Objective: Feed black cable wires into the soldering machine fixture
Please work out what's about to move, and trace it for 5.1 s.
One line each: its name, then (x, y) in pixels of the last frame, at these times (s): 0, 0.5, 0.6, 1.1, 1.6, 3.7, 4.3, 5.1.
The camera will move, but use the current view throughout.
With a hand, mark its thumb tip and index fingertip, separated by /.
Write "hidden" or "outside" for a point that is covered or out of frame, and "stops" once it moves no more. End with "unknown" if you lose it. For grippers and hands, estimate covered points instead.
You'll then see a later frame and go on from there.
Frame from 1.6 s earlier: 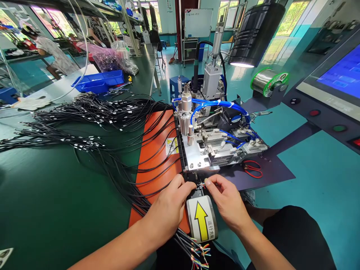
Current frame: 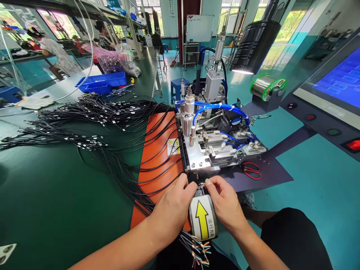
bundle of black cables: (135, 197) (135, 198) (135, 197) (135, 197) (135, 197) (117, 185) (128, 193) (135, 196)
black cable with stripped wires: (144, 194) (144, 194) (144, 194) (144, 194) (144, 194) (143, 184) stops
black cable with stripped wires: hidden hidden hidden hidden hidden hidden (138, 190) (145, 190)
left hand: (185, 195)/(194, 196) (189, 193)/(194, 192) (189, 194)/(194, 192) (188, 194)/(195, 192) (189, 193)/(195, 191) (174, 220)/(166, 220) (198, 197)/(203, 199) (197, 193)/(199, 200)

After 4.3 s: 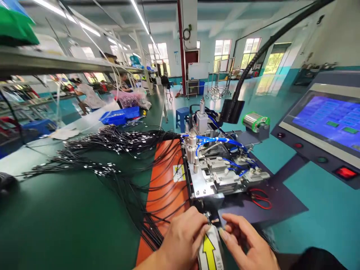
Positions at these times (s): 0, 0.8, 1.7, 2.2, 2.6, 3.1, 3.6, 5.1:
red-handled scissors: (258, 197) (258, 197) (258, 197) (258, 197) (258, 197) (258, 197) (260, 200) (230, 231)
bundle of black cables: (141, 221) (147, 224) stops

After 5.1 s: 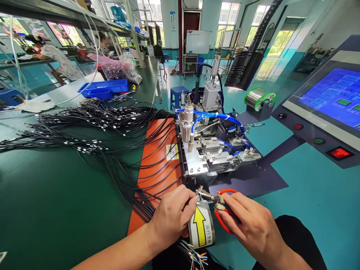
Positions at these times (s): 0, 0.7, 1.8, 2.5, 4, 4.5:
red-handled scissors: (220, 204) (251, 185) (247, 180) stops
bundle of black cables: (134, 201) (134, 200) (135, 202) (136, 200) (139, 194) (138, 195)
left hand: (195, 199)/(197, 205) (196, 200)/(197, 205) (196, 199)/(197, 205) (197, 200)/(199, 204) (192, 193)/(200, 192) (192, 195)/(199, 192)
right hand: (223, 210)/(218, 199) (252, 188)/(247, 183) (208, 193)/(206, 200) (207, 191)/(207, 202) (206, 185)/(204, 193) (206, 184)/(204, 193)

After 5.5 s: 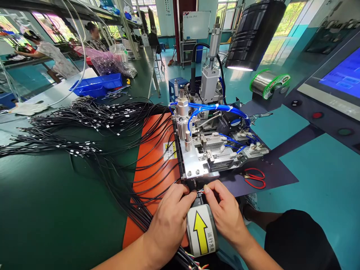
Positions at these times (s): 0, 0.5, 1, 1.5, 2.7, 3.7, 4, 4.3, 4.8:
bundle of black cables: (129, 205) (129, 207) (129, 209) (129, 209) (129, 208) (123, 205) (120, 203) (117, 205) (114, 203)
black cable with stripped wires: (139, 197) (135, 201) (130, 203) (133, 202) (134, 202) (133, 203) (134, 199) stops
left hand: (193, 202)/(199, 197) (193, 202)/(199, 198) (190, 202)/(198, 201) (189, 204)/(198, 198) (189, 204)/(197, 199) (180, 207)/(188, 201) (176, 208)/(187, 197) (164, 241)/(173, 239) (153, 230)/(161, 240)
right hand: (206, 188)/(204, 197) (205, 187)/(204, 197) (207, 188)/(204, 189) (203, 186)/(203, 195) (207, 186)/(205, 194) (208, 188)/(207, 199) (203, 242)/(204, 252) (207, 248)/(207, 259) (206, 252)/(200, 250)

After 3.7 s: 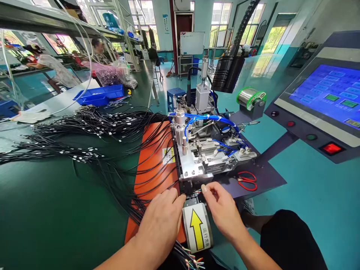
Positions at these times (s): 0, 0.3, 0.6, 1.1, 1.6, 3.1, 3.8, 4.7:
bundle of black cables: (127, 204) (124, 202) (123, 202) (120, 200) (127, 208) stops
black cable with stripped wires: hidden hidden hidden (129, 198) (139, 183) (140, 187) stops
left hand: (178, 206)/(185, 201) (175, 206)/(185, 197) (164, 234)/(172, 232) (154, 225)/(162, 233) (194, 203)/(198, 203) (193, 200)/(193, 204) stops
right hand: (203, 188)/(203, 198) (199, 234)/(200, 243) (202, 239)/(202, 249) (201, 241)/(196, 243) (217, 207)/(212, 200) (208, 210)/(201, 193) (203, 200)/(200, 205) (201, 191)/(200, 201)

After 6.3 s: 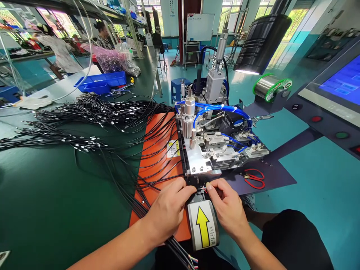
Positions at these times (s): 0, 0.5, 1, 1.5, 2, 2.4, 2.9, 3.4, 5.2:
left hand: (185, 195)/(197, 194) (186, 195)/(196, 195) (188, 196)/(197, 195) (189, 196)/(197, 195) (188, 196)/(197, 195) (189, 195)/(197, 195) (186, 196)/(196, 195) (186, 196)/(196, 196) (186, 204)/(189, 198)
right hand: (208, 184)/(207, 193) (208, 183)/(207, 192) (208, 183)/(206, 192) (208, 184)/(204, 188) (207, 182)/(205, 191) (207, 191)/(206, 199) (208, 187)/(208, 196) (207, 184)/(206, 192) (203, 230)/(203, 235)

